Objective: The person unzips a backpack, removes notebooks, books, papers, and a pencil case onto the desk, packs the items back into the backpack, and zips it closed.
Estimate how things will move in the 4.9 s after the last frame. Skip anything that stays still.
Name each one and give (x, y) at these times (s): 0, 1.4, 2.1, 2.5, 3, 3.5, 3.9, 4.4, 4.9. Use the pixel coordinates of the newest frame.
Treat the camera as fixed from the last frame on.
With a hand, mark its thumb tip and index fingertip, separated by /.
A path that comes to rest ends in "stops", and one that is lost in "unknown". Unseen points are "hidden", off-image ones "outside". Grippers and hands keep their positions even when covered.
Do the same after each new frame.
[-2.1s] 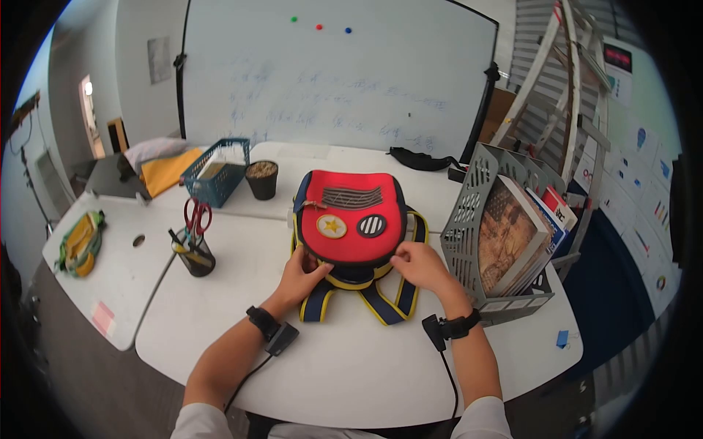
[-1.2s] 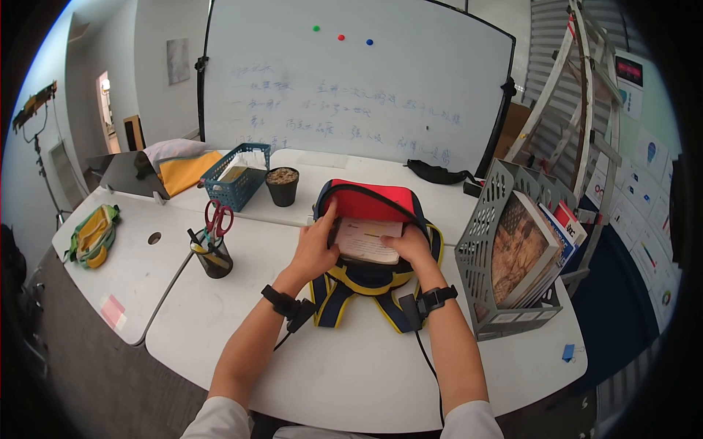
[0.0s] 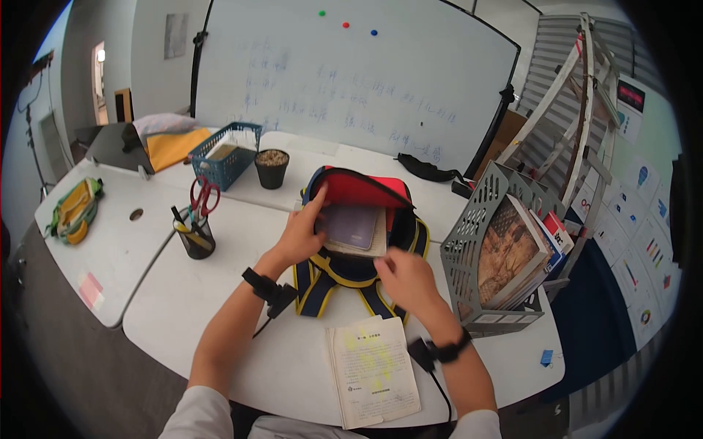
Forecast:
coverless book with pink and yellow highlights: (371, 248) (371, 248) (358, 232) (384, 224) (360, 406) stops
orange and blue book: hidden hidden hidden (347, 238) (347, 238) (352, 234) (375, 222) (375, 341) (375, 341)
left hand: (318, 234)/(324, 183) (314, 217)/(318, 180) (312, 220)/(317, 178) stops
right hand: (375, 263)/(384, 264) (415, 377)/(414, 365) (376, 236)/(386, 235) (424, 220)/(411, 216) (420, 333)/(427, 335) (359, 244)/(383, 233) (397, 213)/(391, 217) (428, 309)/(432, 312) (350, 251)/(362, 221)

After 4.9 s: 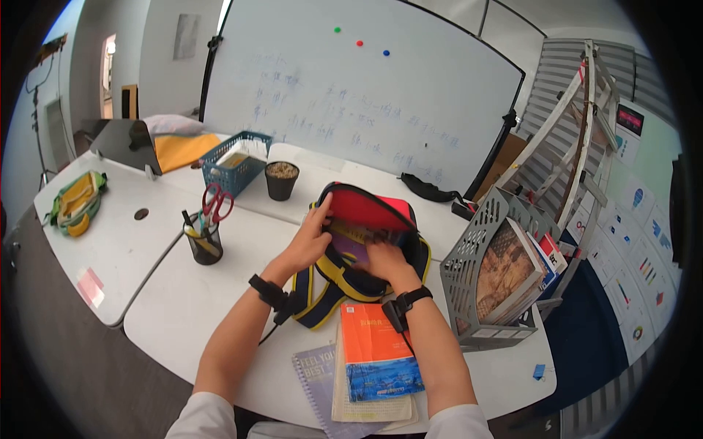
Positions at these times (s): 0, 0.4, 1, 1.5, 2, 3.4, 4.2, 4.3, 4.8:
purple book with cartoon faces: (351, 244) (379, 247) (334, 345) stops
blue book with cartoon faces: hidden (359, 255) (351, 248) (361, 238) (384, 236) (392, 350) stops
coverless white book with handwritten notes: hidden hidden hidden (359, 246) (373, 253) (373, 298) stops
translucent teal pencil case: hidden hidden hidden hidden hidden (396, 273) (396, 357) stops
left hand: (322, 237)/(328, 193) (328, 219)/(331, 193) (332, 221)/(332, 195) (329, 218)/(330, 193) (331, 214)/(331, 195) (332, 218)/(332, 196) (322, 276)/(312, 290) (322, 275)/(313, 289) (315, 269)/(310, 284)
right hand: (356, 265)/(368, 237) (416, 271)/(418, 259) (359, 258)/(367, 244) (380, 256)/(378, 245) (414, 257)/(411, 243) (419, 299)/(435, 265) outside outside outside

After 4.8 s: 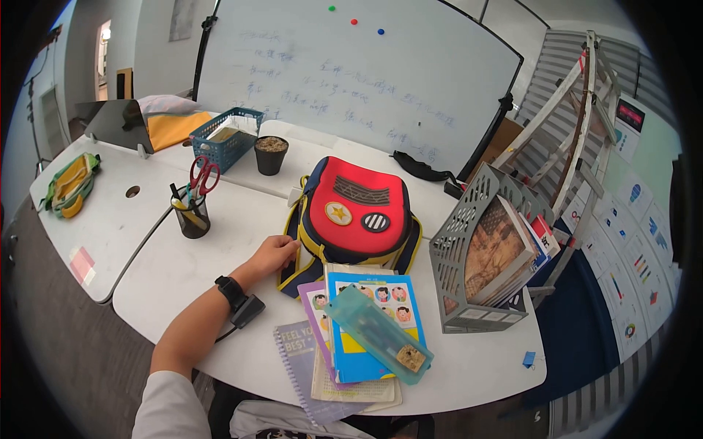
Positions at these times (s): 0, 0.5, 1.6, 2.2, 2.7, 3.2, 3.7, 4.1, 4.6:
blue book with cartoon faces: (373, 326) (373, 326) (373, 326) (373, 326) (373, 326) (377, 323) (390, 318) (369, 243) (339, 211)
coverless white book with handwritten notes: (356, 269) (356, 269) (356, 269) (356, 269) (356, 269) (356, 269) (356, 269) (356, 269) (360, 309)
translucent teal pencil case: (379, 335) (379, 335) (379, 335) (377, 332) (389, 296) (346, 222) (346, 222) hidden hidden
left hand: (299, 241)/(295, 256) (300, 244)/(295, 259) (300, 244)/(295, 258) (307, 244)/(303, 224) (331, 184)/(329, 183) stops
right hand: (383, 438)/outside outside (410, 403)/(415, 384) (397, 379)/(417, 342) (414, 341)/(430, 319) (384, 304)/(401, 288) (423, 327)/(426, 316) (414, 245)/(402, 242) (392, 329)/(403, 316)

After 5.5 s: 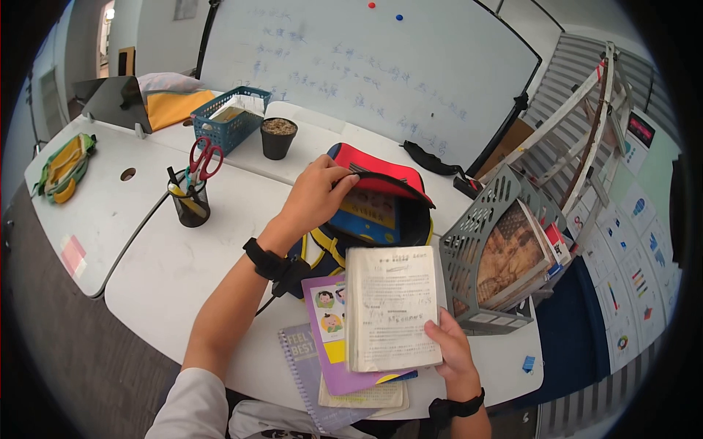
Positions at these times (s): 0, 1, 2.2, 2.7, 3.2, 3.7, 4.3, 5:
coverless book with pink and yellow highlights: (362, 399) (362, 399) (362, 399) (362, 399) (362, 399) (362, 399) (362, 399) (367, 354)
orange and blue book: (404, 375) (404, 375) (404, 375) (404, 375) (404, 375) (382, 332) (401, 292) (380, 257)
purple book with cartoon faces: (332, 333) (332, 333) (361, 323) (408, 331) (386, 246) (412, 235) stops
coverless white book with handwritten notes: (393, 308) (393, 271) (360, 215) (360, 215) hidden hidden hidden hidden
right hand: (424, 323)/(417, 308) (430, 278)/(416, 270) (387, 332)/(390, 321) (450, 348)/(442, 329) (441, 256)/(428, 241) (406, 350)/(414, 336) (441, 306)/(426, 304) (396, 376)/(410, 363)

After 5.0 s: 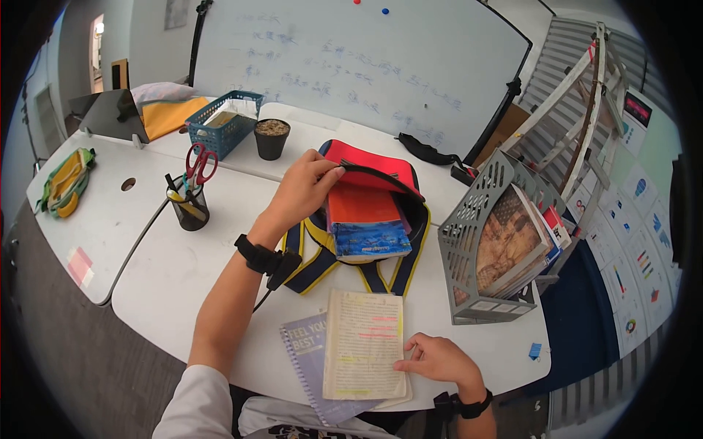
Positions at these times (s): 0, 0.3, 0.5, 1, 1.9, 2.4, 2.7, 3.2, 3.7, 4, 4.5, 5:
coverless book with yellow highlights: (400, 402) (400, 402) (400, 402) (400, 402) (400, 402) (400, 402) (400, 402) (400, 402) (348, 360) (357, 364) (374, 222) (373, 218)
lavender spiral notebook: (306, 364) (306, 364) (306, 364) (306, 364) (337, 363) (333, 361) (359, 340) (366, 207) (366, 207) (366, 207) hidden hidden
coverless book with pink and yellow highlights: (365, 345) (369, 340) (384, 341) (405, 319) (348, 222) (348, 222) (348, 222) (348, 222) (348, 222) (348, 222) hidden hidden
right hand: (397, 367)/(412, 354) (388, 355)/(404, 343) (406, 349)/(403, 335) (442, 322)/(433, 303) (369, 364)/(388, 337) (353, 374)/(363, 351) (402, 335)/(387, 322) (439, 237)/(427, 236) (367, 365)/(390, 348) (373, 357)/(366, 342) (420, 206)/(406, 203) (360, 269)/(361, 244)

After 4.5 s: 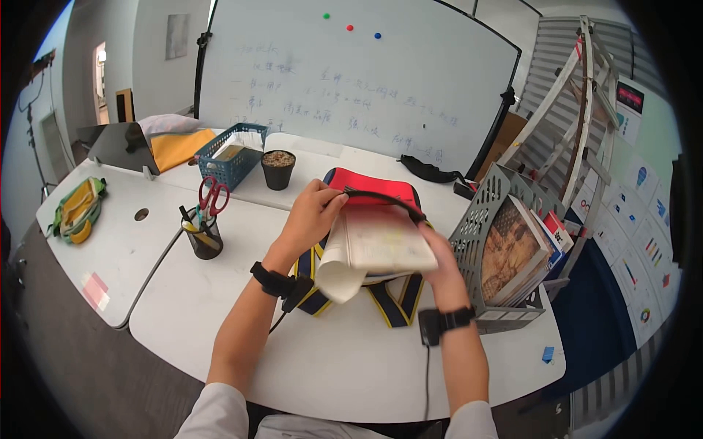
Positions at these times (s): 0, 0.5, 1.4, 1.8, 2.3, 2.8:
coverless book with yellow highlights: (379, 244) (377, 241) (351, 221) hidden hidden hidden
left hand: (343, 198)/(343, 196) (343, 199)/(342, 197) (347, 202)/(346, 201) (321, 191)/(320, 190) (317, 208)/(313, 191) (323, 205)/(320, 210)
right hand: (422, 225)/(409, 224) (368, 288)/(367, 266) (346, 230)/(350, 204) (354, 249)/(360, 218) (346, 268)/(346, 263) (330, 214)/(330, 210)

